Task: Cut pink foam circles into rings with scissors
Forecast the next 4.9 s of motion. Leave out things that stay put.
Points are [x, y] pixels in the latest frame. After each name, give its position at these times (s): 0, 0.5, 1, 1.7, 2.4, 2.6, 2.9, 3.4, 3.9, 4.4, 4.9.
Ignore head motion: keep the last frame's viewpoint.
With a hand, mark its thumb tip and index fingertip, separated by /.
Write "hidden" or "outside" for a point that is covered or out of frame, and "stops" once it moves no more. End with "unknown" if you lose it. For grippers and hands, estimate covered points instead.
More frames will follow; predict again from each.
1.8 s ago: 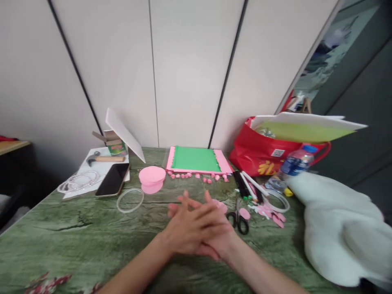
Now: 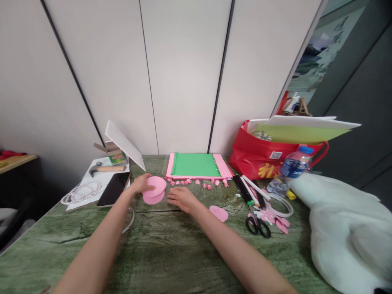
black-handled scissors: [256, 222] [256, 222] [256, 222] [256, 222] [256, 222] [256, 222] [256, 223] [232, 215] [202, 205] [182, 204] [180, 211]
single pink foam circle: hidden hidden hidden hidden [165, 201] [165, 201] [165, 201] [164, 195] [150, 195] [148, 198] [150, 199]
stack of pink foam circles: [154, 189] [157, 197] [165, 205] [165, 205] [165, 207] [164, 207] [165, 207] [163, 212] stops
small pink foam discs: [219, 213] [219, 213] [221, 215] [224, 218] [240, 199] stops
left hand: [154, 181]/[151, 178] [156, 191]/[153, 186] [169, 198]/[160, 192] [171, 215]/[166, 205] [166, 213]/[164, 208] [165, 211]/[165, 207] [162, 208]/[165, 205] [158, 202]/[161, 191] [147, 196]/[145, 194] [145, 197]/[144, 199] [147, 197]/[145, 200]

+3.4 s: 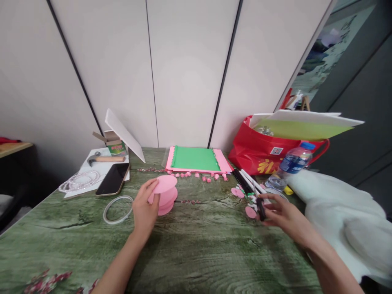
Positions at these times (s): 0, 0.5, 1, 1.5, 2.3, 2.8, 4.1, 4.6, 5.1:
black-handled scissors: [230, 207] [201, 196] [181, 194] [179, 201] [209, 206] hidden [220, 199] [232, 194] [234, 194]
single pink foam circle: [164, 185] [150, 184] [147, 186] [149, 188] [171, 189] [189, 188] [204, 193] [219, 183] [220, 183]
stack of pink foam circles: [165, 201] [165, 201] [165, 201] [165, 201] [165, 201] [165, 201] [159, 188] stops
left hand: [158, 191]/[161, 180] [147, 184]/[144, 183] [144, 185]/[143, 188] [146, 185]/[144, 188] [169, 190]/[165, 188] [193, 194]/[191, 194] [168, 197]/[163, 186] [177, 191]/[173, 184] [198, 200]/[195, 188]

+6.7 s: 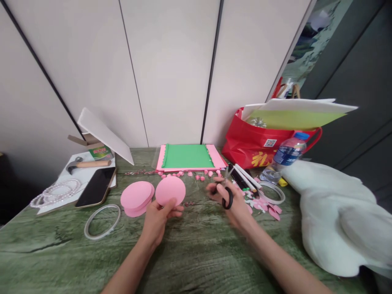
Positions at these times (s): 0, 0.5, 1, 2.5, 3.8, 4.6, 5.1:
black-handled scissors: [225, 189] [204, 209] [211, 204] [219, 203] [252, 225] [212, 192] [257, 156]
single pink foam circle: [170, 192] [171, 193] [190, 195] [199, 228] [158, 188] [195, 188] [233, 145]
left hand: [178, 199]/[177, 199] [182, 200]/[182, 206] [199, 219]/[194, 213] [199, 229]/[205, 229] [167, 193]/[170, 195] [186, 209]/[182, 219] [226, 186]/[247, 191]
right hand: [218, 188]/[216, 182] [198, 208]/[195, 199] [199, 206]/[201, 200] [203, 202]/[209, 193] [247, 216]/[239, 208] [203, 190]/[209, 183] [233, 155]/[239, 156]

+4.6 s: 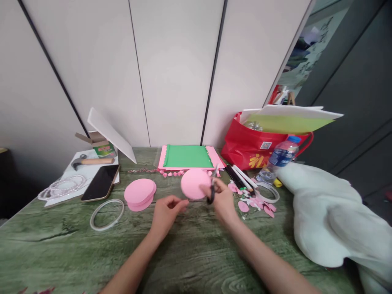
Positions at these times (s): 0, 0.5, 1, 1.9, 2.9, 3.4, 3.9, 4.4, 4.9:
black-handled scissors: [212, 188] [252, 154] [222, 141] [270, 143] [210, 197] [199, 208] [200, 209] [210, 212] [205, 216]
single pink foam circle: [196, 184] [231, 144] [199, 140] [238, 139] [179, 185] [177, 185] [182, 188] [174, 187] [194, 206]
left hand: [187, 203]/[183, 212] [225, 182]/[244, 187] [232, 193]/[243, 197] [256, 260]/[251, 237] [184, 190]/[183, 192] [183, 192]/[185, 202] [189, 197]/[189, 208] [183, 192]/[182, 203] [180, 192]/[178, 202]
right hand: [204, 185]/[209, 179] [231, 153]/[236, 154] [216, 135]/[218, 131] [246, 141]/[248, 132] [200, 194]/[200, 190] [195, 215]/[185, 208] [195, 212]/[192, 210] [228, 205]/[206, 217] [219, 211]/[198, 223]

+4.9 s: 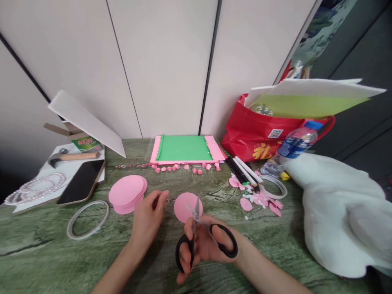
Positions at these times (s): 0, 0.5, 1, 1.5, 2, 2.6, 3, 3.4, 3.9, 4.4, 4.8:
black-handled scissors: [200, 233] [190, 246] [188, 245] [191, 244] [190, 244] [190, 243] [191, 242] [190, 242] [189, 243] [190, 241] [189, 240]
left hand: [170, 195]/[169, 207] [187, 218]/[183, 225] [185, 218]/[184, 230] [183, 214]/[188, 229] [189, 221]/[185, 233] [187, 218]/[182, 232] [183, 211]/[186, 223] [186, 218]/[187, 226] [185, 218]/[185, 226] [188, 214]/[187, 225] [188, 215]/[186, 225]
right hand: [218, 228]/[192, 239] [197, 239]/[175, 262] [196, 237]/[179, 265] [199, 237]/[180, 263] [190, 246]/[176, 263] [196, 245]/[177, 262] [198, 246]/[179, 258] [196, 246]/[178, 259] [195, 246]/[175, 259] [195, 245]/[177, 251] [193, 247]/[175, 252]

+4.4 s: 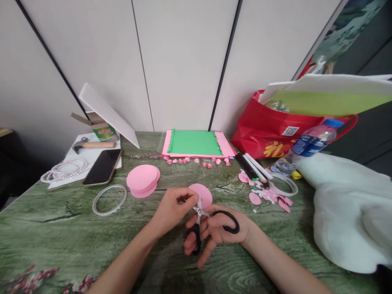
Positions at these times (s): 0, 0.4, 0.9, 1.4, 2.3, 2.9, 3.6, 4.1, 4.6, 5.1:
black-handled scissors: [203, 220] [202, 219] [202, 218] [201, 219] [204, 218] [199, 219] [201, 221] [199, 223] [197, 223] [195, 224]
left hand: [201, 197]/[200, 208] [202, 198]/[200, 206] [203, 198]/[198, 205] [203, 195]/[197, 206] [203, 204]/[201, 203] [198, 195]/[197, 206] [185, 179]/[191, 192] [201, 202]/[200, 194] [197, 198]/[190, 187] [194, 195]/[187, 192]
right hand: [208, 224]/[190, 228] [207, 225]/[189, 228] [207, 223]/[189, 225] [207, 221]/[191, 226] [216, 213]/[190, 226] [210, 213]/[184, 233] [213, 214]/[184, 228] [210, 215]/[184, 234] [199, 222]/[181, 234] [198, 237]/[184, 240]

